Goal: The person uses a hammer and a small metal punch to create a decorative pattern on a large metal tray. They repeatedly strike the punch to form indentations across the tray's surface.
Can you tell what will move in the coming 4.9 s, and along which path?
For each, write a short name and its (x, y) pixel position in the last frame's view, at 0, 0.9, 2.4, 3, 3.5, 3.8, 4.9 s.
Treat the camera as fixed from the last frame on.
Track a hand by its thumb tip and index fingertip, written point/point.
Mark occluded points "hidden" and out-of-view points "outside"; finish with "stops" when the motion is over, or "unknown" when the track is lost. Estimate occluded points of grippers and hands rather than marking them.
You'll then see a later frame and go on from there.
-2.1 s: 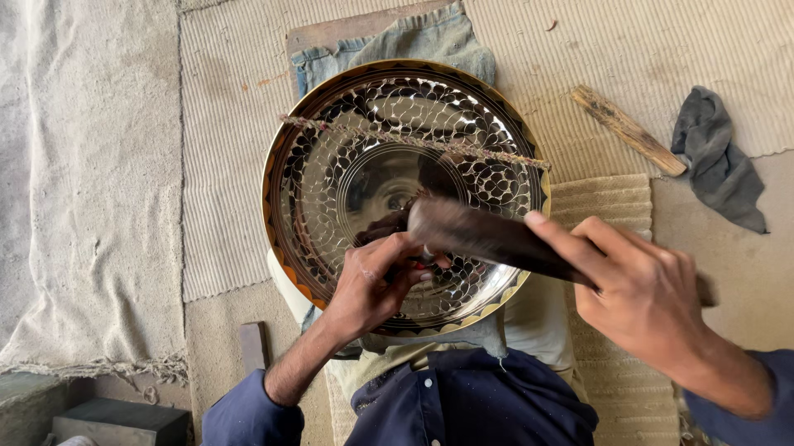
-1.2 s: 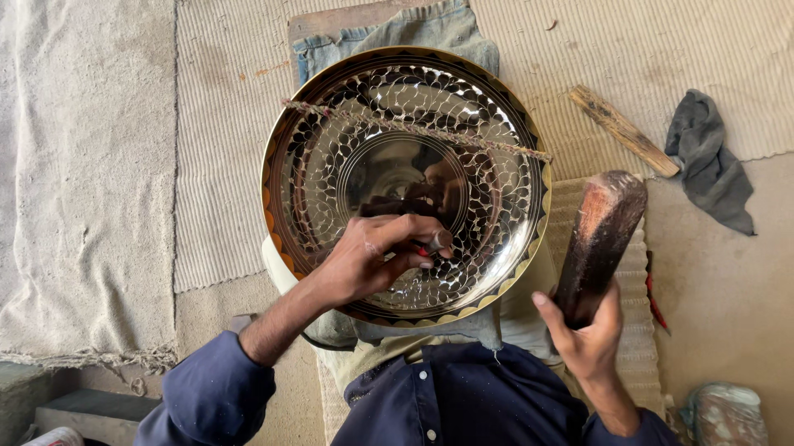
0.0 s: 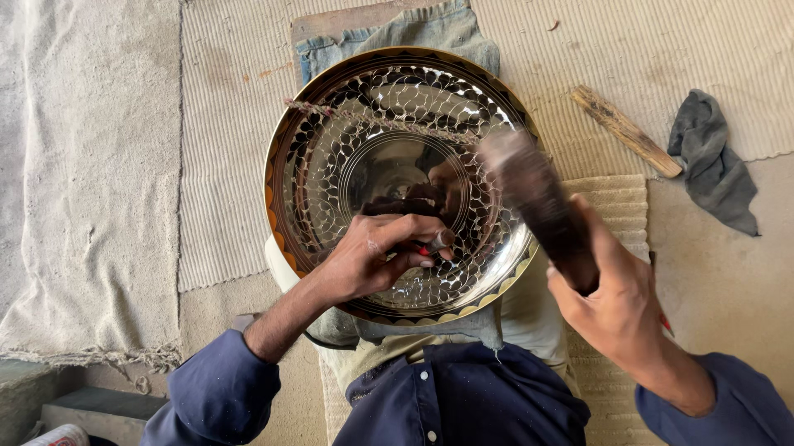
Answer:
dark wooden mallet bar: (555, 225) (542, 245) (546, 238) (553, 236) (539, 255) (545, 238) (603, 227)
small metal punch with red band: (435, 244) (425, 248) (425, 246) (428, 247) (419, 254) (428, 251) (426, 243)
left hand: (426, 261)/(441, 232) (419, 261)/(445, 231) (419, 261)/(431, 235) (413, 259)/(434, 236) (414, 268)/(431, 248) (411, 266)/(433, 238) (422, 258)/(435, 238)
right hand: (554, 262)/(582, 195) (555, 259)/(547, 213) (546, 273)/(573, 208) (552, 275)/(579, 207) (574, 263)/(529, 221) (560, 274)/(570, 211) (567, 262)/(607, 198)

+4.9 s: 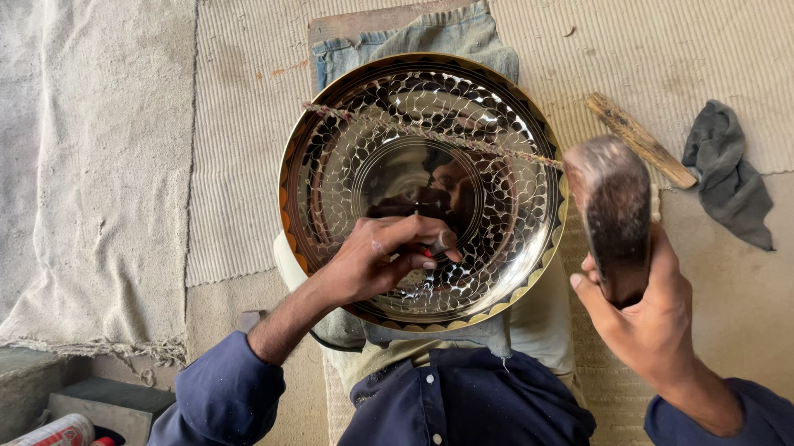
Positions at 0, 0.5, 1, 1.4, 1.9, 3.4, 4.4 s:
dark wooden mallet bar: (618, 235) (565, 264) (602, 248) (681, 206) (563, 222) (538, 204) (554, 220)
small metal punch with red band: (438, 245) (405, 218) (411, 239) (413, 240) (410, 237) (426, 236) (397, 231)
left hand: (433, 260)/(448, 241) (416, 238)/(410, 209) (425, 257)/(411, 224) (426, 256)/(416, 224) (423, 250)/(407, 217) (428, 251)/(429, 220) (416, 245)/(413, 218)
right hand: (579, 269)/(623, 206) (560, 291)/(596, 243) (563, 285)/(594, 247) (582, 250)/(616, 214) (603, 225)/(529, 188) (561, 226)/(554, 164) (571, 257)/(588, 190)

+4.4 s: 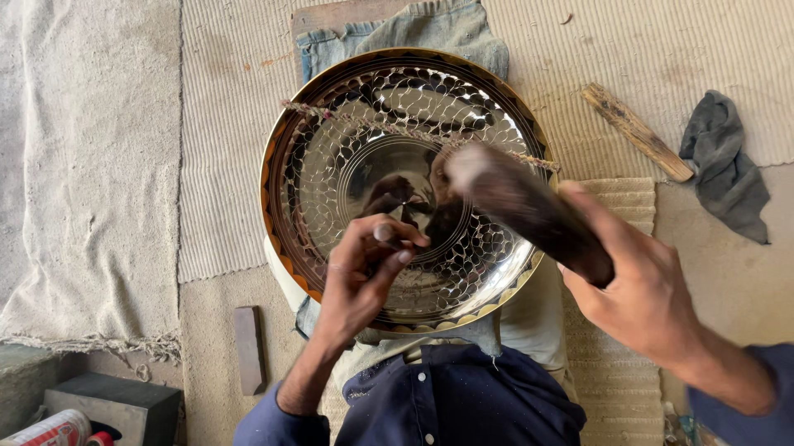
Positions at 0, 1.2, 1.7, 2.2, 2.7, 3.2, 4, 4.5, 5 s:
dark wooden mallet bar: (548, 225) (567, 315) (608, 290) (570, 312) (606, 289) (566, 307) (579, 284) (536, 287) (581, 257)
small metal punch with red band: (387, 238) (461, 290) (461, 290) (456, 293) (461, 292) (457, 289) (460, 279) stops
left hand: (407, 251)/(403, 225) (448, 312)/(480, 272) (447, 313)/(478, 274) (446, 313)/(478, 279) (443, 311)/(477, 276) (451, 309)/(484, 276) (448, 300)/(471, 258) (448, 303)/(472, 263) (447, 306)/(472, 264)
right hand: (566, 263)/(583, 197) (578, 348)/(585, 299) (577, 340)/(591, 281) (581, 337)/(589, 281) (588, 333)/(595, 271) (586, 327)/(582, 271) (535, 319)/(567, 294) (566, 315)/(569, 275) (566, 311)/(596, 235)

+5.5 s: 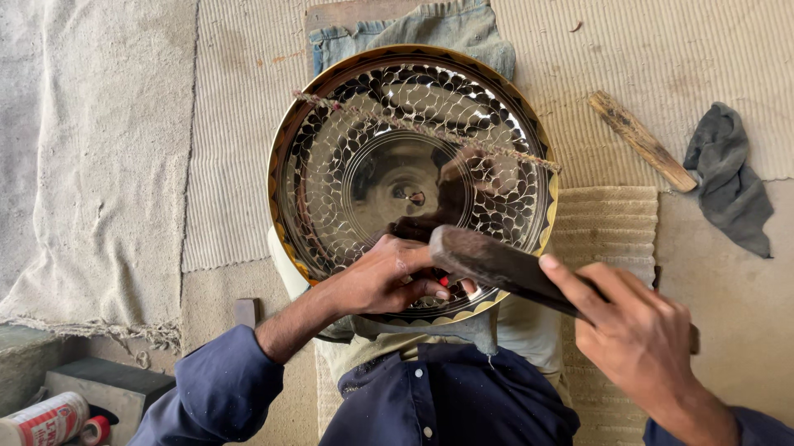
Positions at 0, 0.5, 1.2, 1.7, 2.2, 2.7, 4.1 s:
dark wooden mallet bar: (550, 285) (572, 260) (657, 238) (659, 259) (561, 256) (555, 270) (550, 257)
small metal punch with red band: (452, 278) (458, 274) (457, 265) (455, 268) (456, 266) (451, 268) (448, 246)
left hand: (447, 300)/(470, 274) (445, 295)/(470, 261) (446, 284)/(466, 253) (443, 283)/(463, 248) (446, 284)/(464, 244) (448, 286)/(463, 242) (446, 268)/(460, 233)
right hand: (579, 301)/(548, 255) (576, 306)/(597, 233) (589, 294)/(656, 227) (593, 285)/(676, 230) (568, 289)/(592, 227) (576, 287)/(554, 236) (576, 284)/(570, 225)

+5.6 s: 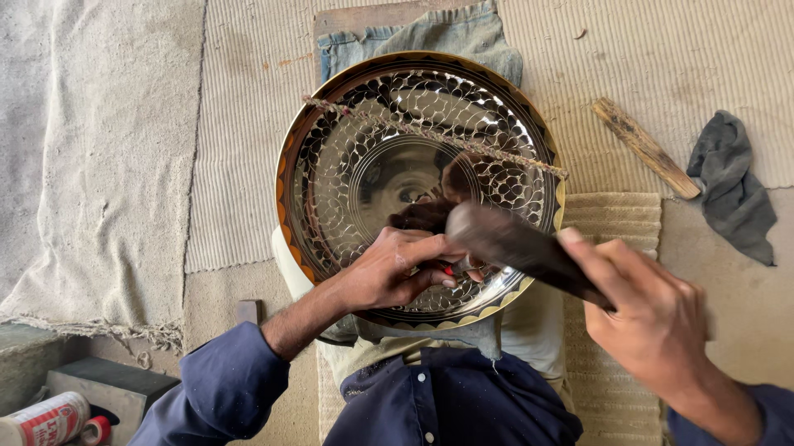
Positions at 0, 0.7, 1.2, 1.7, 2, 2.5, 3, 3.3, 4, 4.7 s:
dark wooden mallet bar: (564, 266) (562, 266) (574, 266) (698, 349) (552, 268) (560, 263) (558, 263) (567, 265) (661, 252) (570, 284)
small metal punch with red band: (458, 265) (462, 264) (458, 246) (468, 262) (469, 263) (471, 265) (471, 265) (472, 265) (473, 257) (469, 263)
left hand: (451, 282)/(470, 252) (448, 280)/(471, 248) (451, 265)/(468, 233) (451, 276)/(477, 246) (451, 279)/(481, 251) (453, 276)/(483, 248) (457, 281)/(484, 247) (460, 280)/(487, 250) (458, 278)/(481, 243) (460, 276)/(493, 252)
right hand: (581, 282)/(568, 230) (594, 289)/(585, 234) (550, 300)/(589, 248) (591, 318)/(690, 296) (574, 304)/(585, 255) (579, 296)/(594, 241) (597, 292)/(593, 233) (604, 297)/(612, 241) (607, 295)/(659, 242) (598, 306)/(592, 265)

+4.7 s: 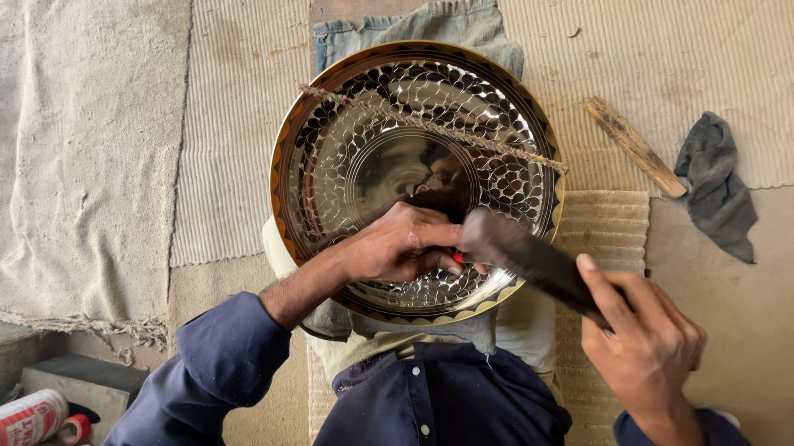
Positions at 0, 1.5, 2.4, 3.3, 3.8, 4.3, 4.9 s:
dark wooden mallet bar: (564, 280) (610, 270) (580, 268) (591, 250) (572, 233) (589, 224) (590, 231)
small metal punch with red band: (468, 256) (476, 263) (468, 254) (413, 256) (418, 265) stops
left hand: (459, 270)/(493, 246) (455, 275)/(491, 243) (453, 270)/(481, 236) (431, 275)/(409, 236) (432, 274)/(409, 243) (436, 276)/(418, 246) (439, 274)/(422, 245)
right hand: (591, 302)/(588, 261) (605, 302)/(636, 244) (608, 294)/(610, 250) (575, 300)/(612, 247) (574, 253)/(508, 196) (568, 231)/(503, 174) (593, 233)/(518, 182)

